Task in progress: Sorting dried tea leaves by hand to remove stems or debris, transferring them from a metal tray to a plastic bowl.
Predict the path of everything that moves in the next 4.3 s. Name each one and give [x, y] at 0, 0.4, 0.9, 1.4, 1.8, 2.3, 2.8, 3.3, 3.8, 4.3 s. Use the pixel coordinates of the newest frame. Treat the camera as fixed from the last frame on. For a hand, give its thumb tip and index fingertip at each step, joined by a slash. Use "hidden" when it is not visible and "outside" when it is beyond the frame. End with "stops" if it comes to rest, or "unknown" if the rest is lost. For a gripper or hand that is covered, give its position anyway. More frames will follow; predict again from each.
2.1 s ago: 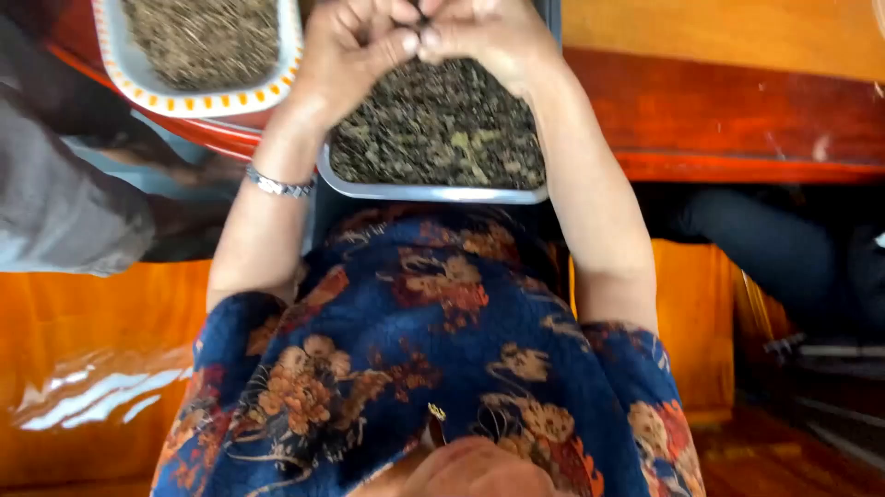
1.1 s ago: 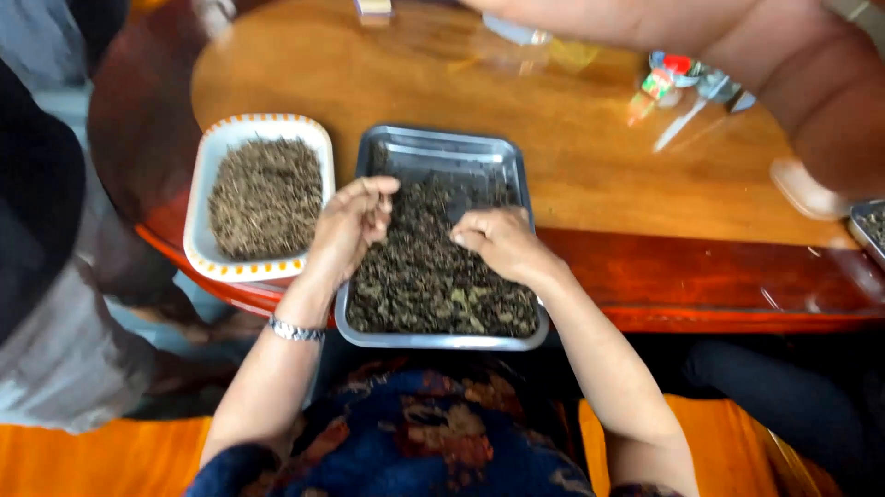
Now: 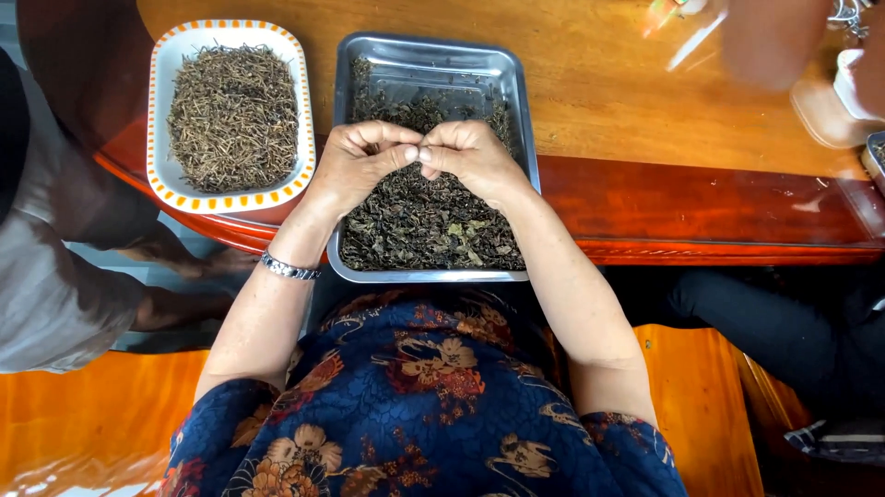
small bunch of dried tea stems: [376, 146] [376, 146] [394, 145] [385, 153] [377, 149] [375, 154] [382, 150] [386, 155] [375, 146] [376, 148]
left hand: [424, 150]/[422, 137] [385, 120]/[381, 125] [401, 137]/[412, 132] [431, 168]/[426, 150] [421, 150]/[416, 145] [382, 131]/[397, 133] [414, 154]/[420, 139] [426, 162]/[424, 156] [408, 139]/[401, 146] [408, 150]/[409, 142]
right hand: [418, 154]/[414, 157] [429, 181]/[435, 180] [438, 150]/[429, 148] [416, 154]/[417, 149] [425, 141]/[414, 136] [430, 160]/[429, 168] [430, 151]/[431, 142] [421, 162]/[431, 138] [414, 173]/[425, 176] [429, 156]/[437, 166]

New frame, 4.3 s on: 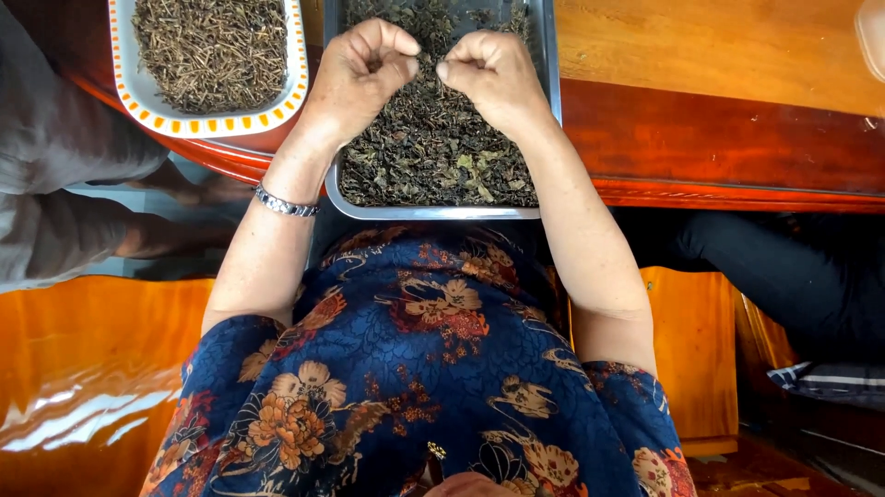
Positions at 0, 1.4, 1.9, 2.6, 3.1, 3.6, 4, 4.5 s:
small bunch of dried tea stems: [379, 59] [385, 70] [378, 63] [390, 73] [381, 81] [380, 55] [384, 65] [392, 74]
left hand: [417, 62]/[418, 53] [441, 97]/[427, 51] [422, 59]/[416, 71] [432, 81]/[432, 74] [399, 62]/[394, 60] [411, 65]/[418, 61] [426, 68]/[434, 56] [446, 100]/[429, 79]
right hand: [440, 71]/[450, 84] [436, 58]/[438, 74] [439, 82]/[443, 82] [437, 64]/[446, 61] [437, 98]/[445, 83] [447, 66]/[452, 67] [457, 46]/[444, 59] [435, 58]/[437, 88]

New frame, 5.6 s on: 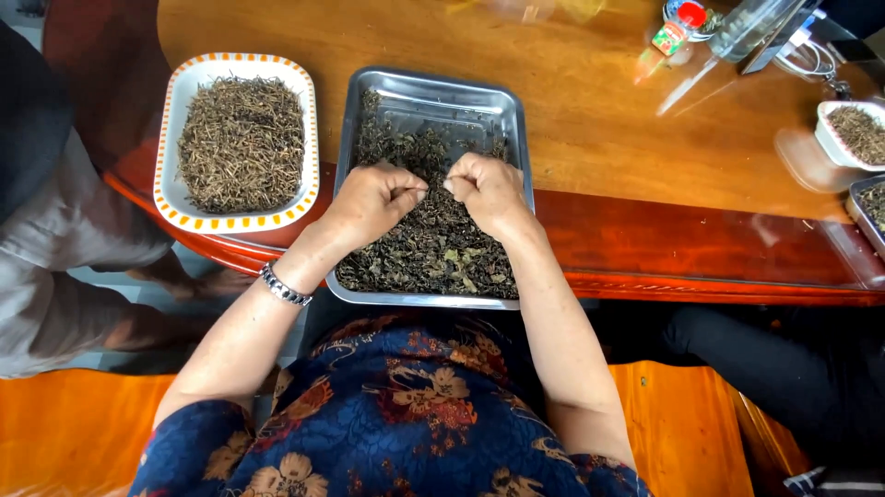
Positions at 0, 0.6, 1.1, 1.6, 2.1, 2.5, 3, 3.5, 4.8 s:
small bunch of dried tea stems: [401, 192] [407, 181] [387, 163] [388, 165] [400, 180] [391, 170] [383, 166] [372, 169] [387, 170]
left hand: [420, 195]/[429, 191] [422, 189]/[434, 183] [416, 166]/[417, 154] [414, 173]/[419, 159] [431, 190]/[418, 189] [430, 181]/[422, 176] [400, 147]/[400, 133] [381, 141]/[390, 129] [422, 172]/[420, 167]
right hand: [454, 180]/[444, 185] [451, 179]/[446, 180] [429, 189]/[424, 192] [431, 175]/[425, 177] [429, 176]/[429, 185] [431, 160]/[421, 167] [449, 129]/[437, 134] [415, 200]/[408, 194] [424, 161]/[420, 159]

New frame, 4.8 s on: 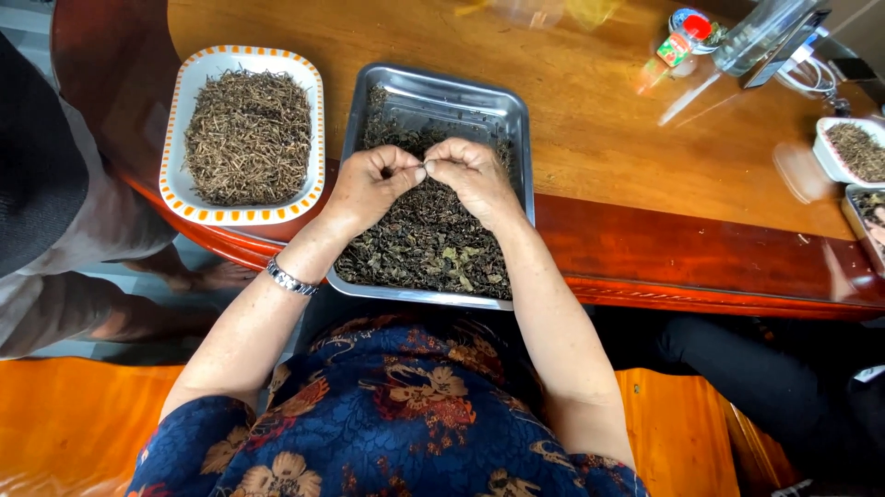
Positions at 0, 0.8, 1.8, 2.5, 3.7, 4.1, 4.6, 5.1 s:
small bunch of dried tea stems: [390, 171] [390, 160] [386, 172] [361, 151] [375, 164] [378, 171] [392, 176] [392, 175]
left hand: [425, 174]/[423, 170] [418, 166]/[419, 150] [427, 174]/[423, 159] [368, 123]/[373, 126] [395, 159]/[406, 157] [409, 170]/[411, 172] [399, 161]/[397, 155] [393, 167]/[412, 152]
right hand: [427, 164]/[423, 162] [430, 158]/[427, 157] [425, 160]/[425, 161] [425, 194]/[423, 183] [412, 191]/[409, 188] [420, 177]/[414, 175] [440, 165]/[434, 173] [463, 186]/[451, 183]

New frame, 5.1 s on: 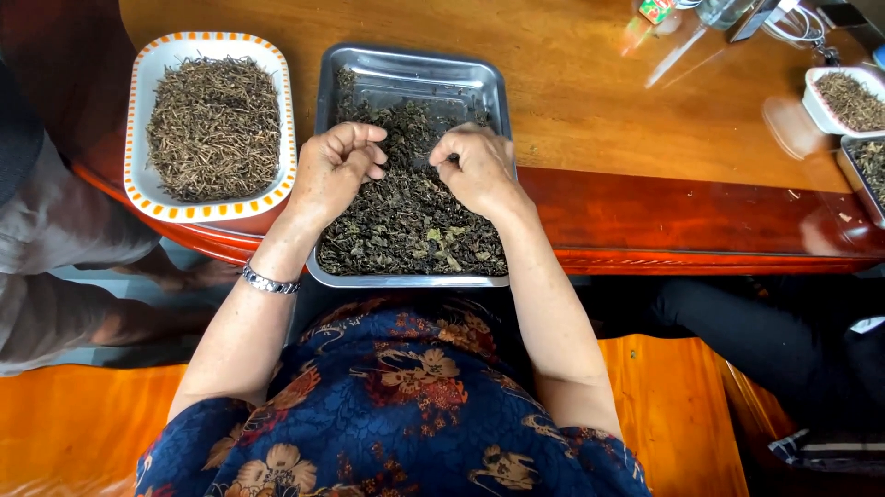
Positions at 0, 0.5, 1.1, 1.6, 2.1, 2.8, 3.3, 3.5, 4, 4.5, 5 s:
small bunch of dried tea stems: [368, 160] [375, 165] [373, 162] [370, 168] [370, 171] [352, 148] [358, 163] [357, 167] [337, 139] [353, 134] [362, 142]
left hand: [369, 152]/[387, 135] [374, 159]/[394, 148] [375, 161]/[395, 149] [380, 165]/[404, 159] [407, 184]/[406, 167] [392, 143]/[389, 136] [400, 168]/[395, 154] [402, 171]/[398, 161] [341, 105]/[338, 112] [358, 115]/[364, 114] [386, 139]/[389, 134]
right hand: [442, 167]/[430, 165] [465, 199]/[456, 184] [455, 187]/[452, 188] [455, 174]/[448, 172] [422, 170]/[415, 167] [414, 205]/[403, 198] [410, 182]/[405, 180] [401, 176]/[398, 172] [404, 153]/[399, 132] [409, 121]/[425, 142] [416, 174]/[425, 176]

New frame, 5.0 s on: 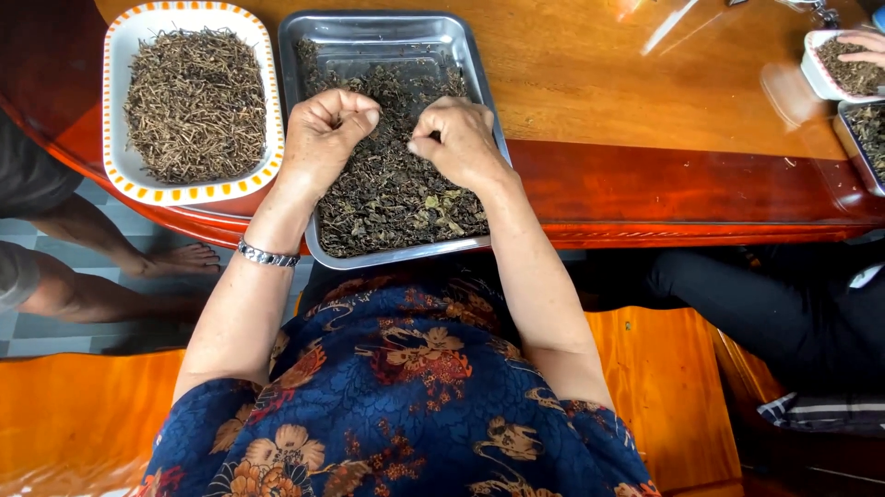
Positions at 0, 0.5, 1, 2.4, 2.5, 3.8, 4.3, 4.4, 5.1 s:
small bunch of dried tea stems: [353, 117] [361, 135] [354, 131] [350, 125] [350, 125] [337, 108] [353, 101] [355, 101] [360, 116]
left hand: [377, 114]/[380, 108] [406, 154]/[395, 126] [399, 137]/[392, 128] [367, 118]/[370, 113] [368, 118]/[371, 112] [341, 88]/[339, 85] [356, 97]/[354, 95] [357, 98]/[357, 97] [375, 112]/[381, 112]
right hand: [409, 150]/[418, 152] [403, 125]/[399, 140] [395, 124]/[388, 144] [440, 149]/[435, 136] [447, 155]/[444, 140] [383, 182]/[374, 151] [422, 155]/[427, 145] [412, 187]/[421, 162] [410, 135]/[406, 134]

